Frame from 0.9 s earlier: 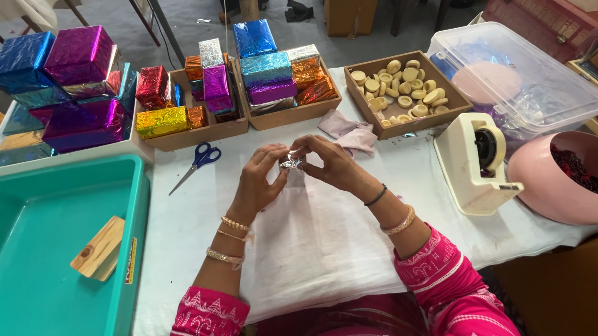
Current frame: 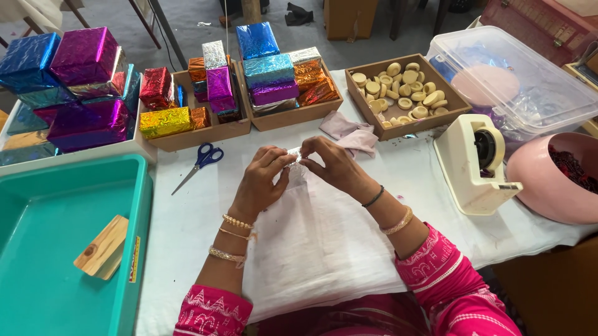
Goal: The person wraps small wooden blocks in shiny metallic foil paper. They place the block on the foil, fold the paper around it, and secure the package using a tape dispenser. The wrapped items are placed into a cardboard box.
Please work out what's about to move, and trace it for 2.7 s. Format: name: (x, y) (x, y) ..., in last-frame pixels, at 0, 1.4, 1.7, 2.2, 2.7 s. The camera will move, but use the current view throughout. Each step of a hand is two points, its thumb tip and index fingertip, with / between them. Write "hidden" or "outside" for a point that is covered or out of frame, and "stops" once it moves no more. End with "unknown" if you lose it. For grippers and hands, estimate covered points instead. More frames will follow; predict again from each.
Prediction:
strip of clear tape: hidden (493, 173) (496, 174) (497, 187) (498, 194)
right hand: (301, 163)/(305, 150) (498, 173)/(505, 176) (499, 178)/(508, 179) (506, 183)/(513, 183) (501, 201)/(510, 201)

